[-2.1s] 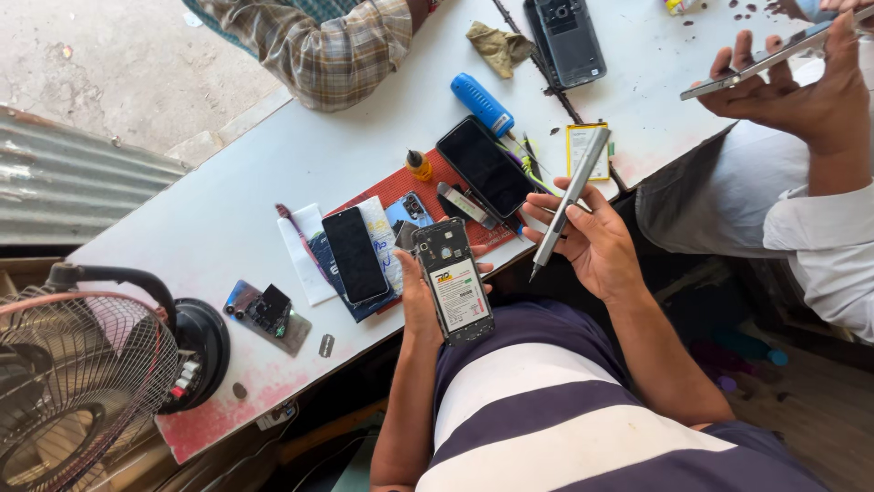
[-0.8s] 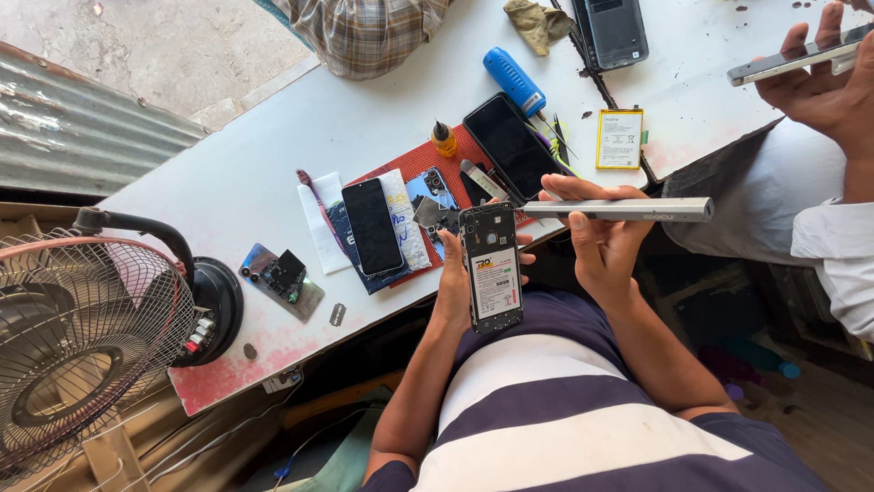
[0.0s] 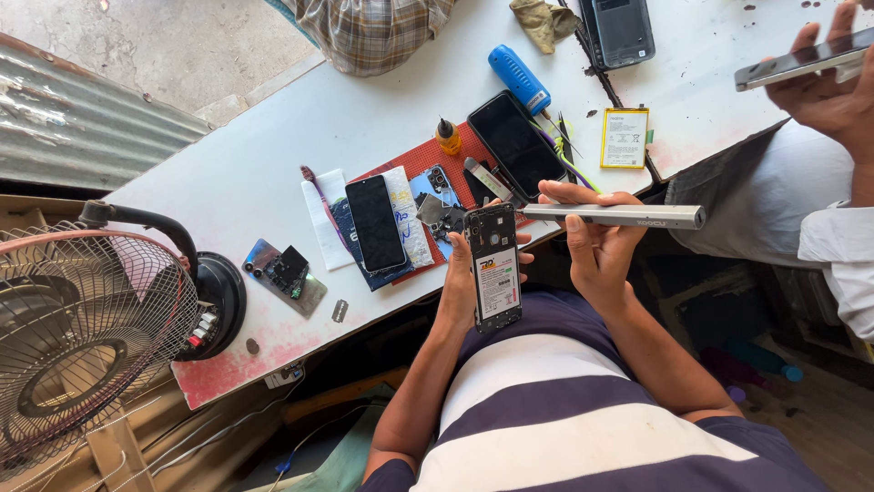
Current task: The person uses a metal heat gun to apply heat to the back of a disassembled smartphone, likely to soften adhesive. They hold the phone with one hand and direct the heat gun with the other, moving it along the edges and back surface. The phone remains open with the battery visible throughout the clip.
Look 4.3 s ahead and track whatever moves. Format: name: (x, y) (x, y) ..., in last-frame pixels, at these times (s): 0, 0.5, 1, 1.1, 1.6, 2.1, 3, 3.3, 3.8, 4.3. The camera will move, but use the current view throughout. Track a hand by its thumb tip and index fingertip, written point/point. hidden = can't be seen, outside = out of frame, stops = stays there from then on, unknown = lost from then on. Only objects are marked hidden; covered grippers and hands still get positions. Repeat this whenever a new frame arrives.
opened smartphone with white battery: (494, 267) (494, 266) (493, 267) (491, 268) (486, 264) (483, 268) (476, 277) stops
silver pen-shaped electric screwdriver: (615, 215) (617, 213) (615, 215) (614, 215) (630, 208) (508, 239) (481, 256) (479, 266) (484, 261) (498, 250)
black plastic motherboard cover: (492, 230) (493, 228) (492, 229) (489, 229) (480, 226) (476, 221) (448, 248) stops
left hand: (453, 238)/(497, 205) (452, 238)/(496, 206) (450, 238)/(495, 206) (448, 238)/(496, 207) (434, 234)/(488, 205) (423, 235)/(488, 213) (422, 241)/(483, 230) (427, 238)/(484, 229) (438, 239)/(483, 236) (437, 239)/(490, 238)
right hand: (573, 215)/(599, 197) (574, 214)/(600, 197) (574, 216)/(599, 196) (574, 216)/(599, 196) (590, 213)/(618, 192) (512, 255)/(498, 204) (500, 266)/(470, 209) (501, 271)/(463, 207) (499, 272)/(464, 211) (505, 264)/(482, 205)

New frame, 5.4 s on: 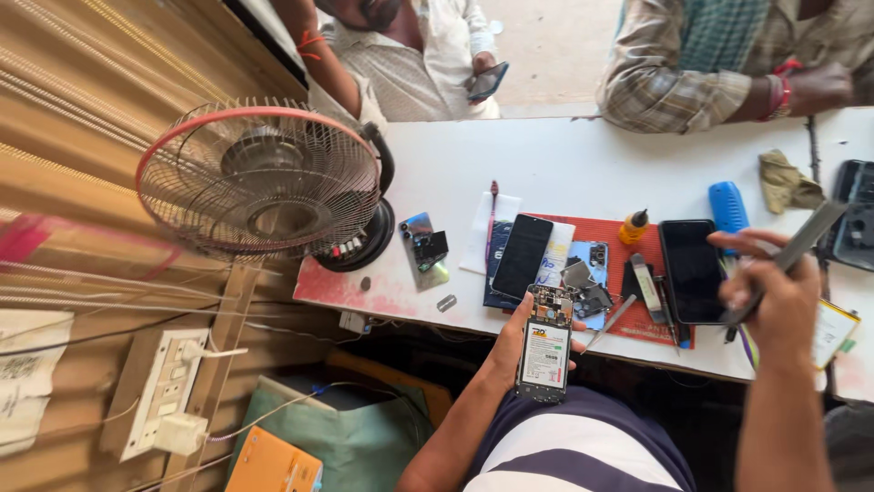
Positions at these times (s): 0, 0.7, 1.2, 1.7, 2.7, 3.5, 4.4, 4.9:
opened smartphone with white battery: (546, 344) (556, 342) (584, 321) (596, 318) (600, 309) stops
silver pen-shaped electric screwdriver: (784, 261) (664, 315) (630, 357) (637, 363) (620, 364) (612, 362) stops
left hand: (526, 294)/(571, 304) (518, 295)/(561, 280) (576, 291)/(585, 270) (597, 313)/(592, 306) (596, 311)/(591, 298) (594, 303)/(587, 299) stops
right hand: (752, 271)/(750, 249) (636, 328)/(627, 291) (599, 371)/(597, 364) (605, 366)/(608, 355) (617, 366)/(626, 329) stops

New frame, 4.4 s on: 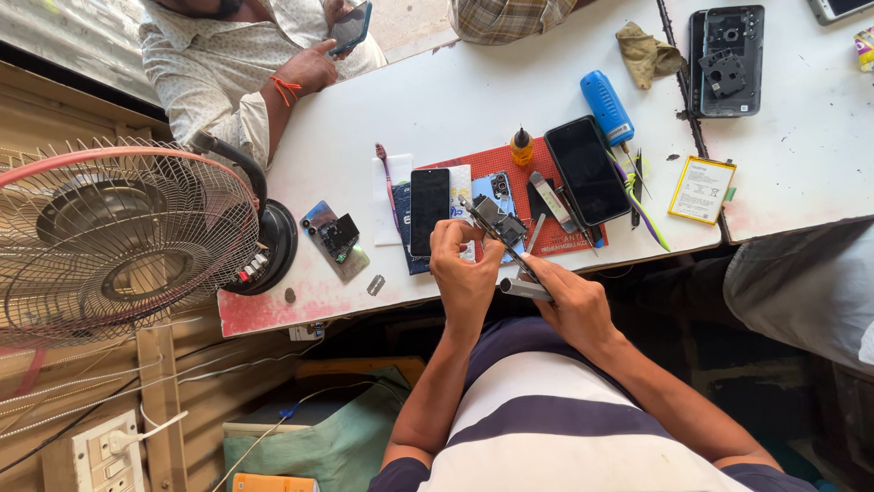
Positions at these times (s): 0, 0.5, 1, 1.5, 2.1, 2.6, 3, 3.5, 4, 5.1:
opened smartphone with white battery: (504, 241) (505, 241) (510, 241) (515, 245) (512, 246) (517, 249) (527, 244) (529, 244) (520, 249) (538, 299)
silver pen-shaped electric screwdriver: (526, 290) (527, 287) (570, 270) (583, 268) (578, 273) (592, 250) (594, 219) (596, 217) (593, 240) (590, 254)
left hand: (491, 238)/(484, 239) (490, 236)/(485, 236) (493, 240)/(458, 216) (493, 242)/(485, 216) (493, 241)/(485, 220) (502, 248)/(491, 218) (517, 254)/(506, 225) (521, 256)/(508, 228) (507, 245)/(497, 218) (515, 297)/(516, 289)
right hand: (535, 292)/(527, 251) (538, 293)/(528, 254) (537, 283)/(534, 265) (541, 285)/(533, 274) (538, 288)/(531, 272) (560, 261)/(555, 245) (550, 244)/(550, 222) (551, 242)/(555, 225) (560, 263)/(555, 239) (564, 285)/(552, 278)

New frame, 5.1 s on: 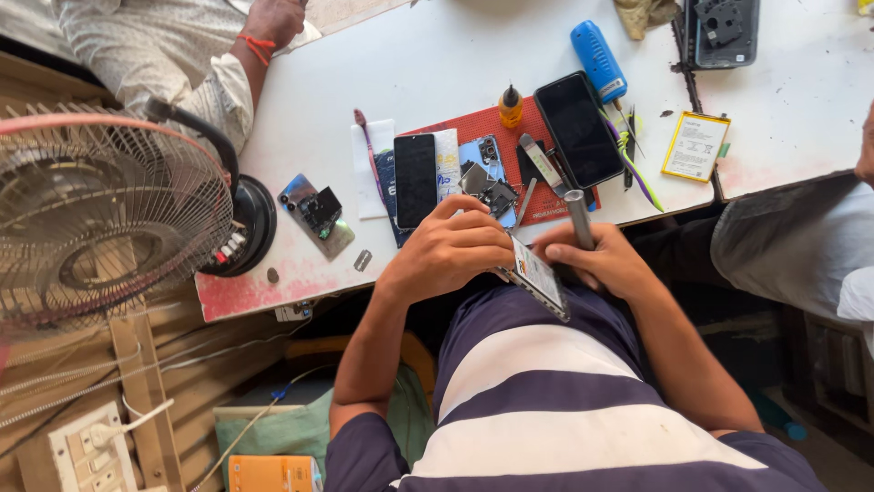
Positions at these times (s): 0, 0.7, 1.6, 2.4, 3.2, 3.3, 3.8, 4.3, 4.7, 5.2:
opened smartphone with white battery: (530, 271) (534, 299) (528, 299) (526, 298) (525, 298) (525, 298) (524, 298) (523, 297) (517, 289) (517, 288)
silver pen-shaped electric screwdriver: (580, 223) (586, 265) (587, 260) (588, 255) (586, 254) (586, 254) (585, 252) (584, 250) (601, 240) (562, 257)
left hand: (507, 270)/(508, 262) (517, 281)/(529, 272) (517, 278)/(527, 270) (517, 273)/(530, 264) (518, 278)/(530, 265) (518, 278)/(530, 265) (518, 279)/(527, 265) (517, 278)/(526, 264) (515, 267)/(524, 252) (503, 273)/(509, 256)
right hand: (555, 256)/(543, 249) (541, 286)/(545, 284) (542, 283)/(550, 282) (544, 281)/(551, 279) (544, 278)/(551, 277) (544, 278)/(551, 277) (543, 277)/(551, 277) (542, 275)/(552, 277) (556, 260)/(551, 257) (545, 290)/(527, 255)

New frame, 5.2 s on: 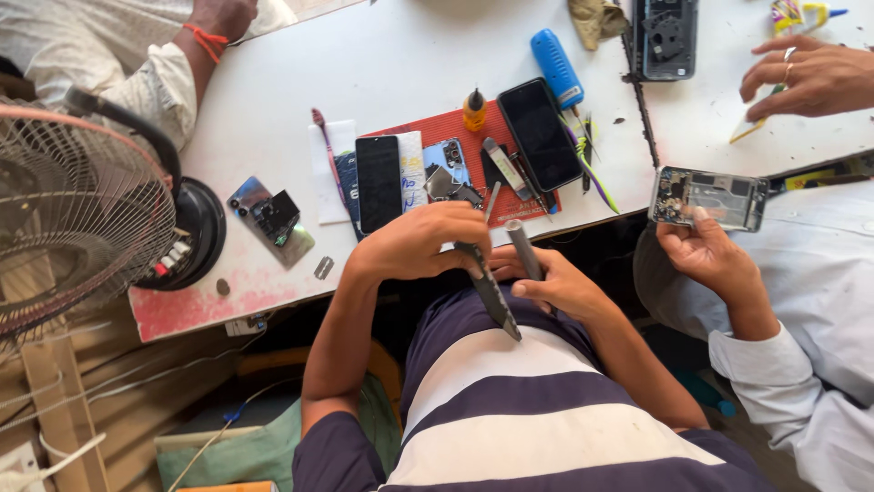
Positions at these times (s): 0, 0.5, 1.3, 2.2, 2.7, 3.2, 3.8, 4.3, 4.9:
opened smartphone with white battery: (489, 290) (486, 270) (452, 270) (450, 263) (454, 266) (482, 270) (483, 276) stops
silver pen-shaped electric screwdriver: (527, 257) (535, 238) hidden (679, 13) (690, 6) (531, 222) (517, 236) (516, 240) (509, 261)
black plastic motherboard cover: (665, 37) (665, 37) (665, 37) (646, 30) (649, 38) (453, 232) (454, 240) (461, 239) (468, 237)
left hand: (475, 275)/(480, 258) (453, 267)/(442, 217) (445, 260)/(424, 211) (444, 254)/(424, 205) (449, 256)/(429, 204) (478, 265)/(463, 201) (460, 255)/(465, 203) (466, 246)/(473, 207) (468, 244)/(473, 207)
right hand: (513, 290)/(493, 256) (516, 280)/(497, 241) (651, 45)/(680, 23) (637, 58)/(672, 35) (641, 54)/(687, 19) (523, 249)/(501, 200) (507, 259)/(488, 210) (507, 258)/(493, 210) (520, 268)/(486, 228)

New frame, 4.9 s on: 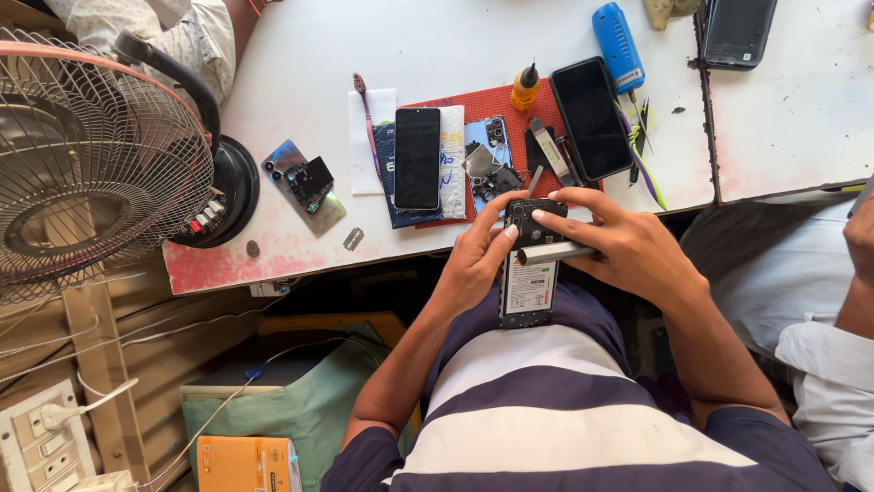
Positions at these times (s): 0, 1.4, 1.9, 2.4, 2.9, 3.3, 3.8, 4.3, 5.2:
opened smartphone with white battery: (531, 265) (536, 275) (533, 270) (533, 270) (528, 265) (518, 264) (501, 254) (484, 255) (502, 258)
silver pen-shaped electric screwdriver: (556, 251) (627, 207) (616, 214) (610, 212) (604, 211) (630, 254) (728, 150) (739, 43) (738, 183)
black plastic motherboard cover: (535, 223) (543, 246) (534, 239) (535, 239) (530, 230) (511, 228) (491, 215) (471, 217) (496, 218)
dark phone back cover: (737, 25) (737, 25) (737, 25) (737, 25) (737, 25) (737, 25) (737, 25) outside (770, 111)
left hand: (513, 231)/(522, 193) (535, 249)/(533, 221) (538, 232)/(525, 214) (542, 233)/(538, 211) (534, 226)/(530, 208) (522, 208)/(504, 207) (500, 194)/(502, 185) (478, 194)/(480, 186) (506, 198)/(511, 189)
right hand: (565, 260)/(536, 216) (573, 235)/(570, 227) (569, 244)/(564, 232) (564, 245)/(565, 231) (557, 249)/(553, 231) (618, 266)/(615, 244) (703, 174)/(711, 150) (688, 75)/(771, 45) (697, 190)/(730, 179)

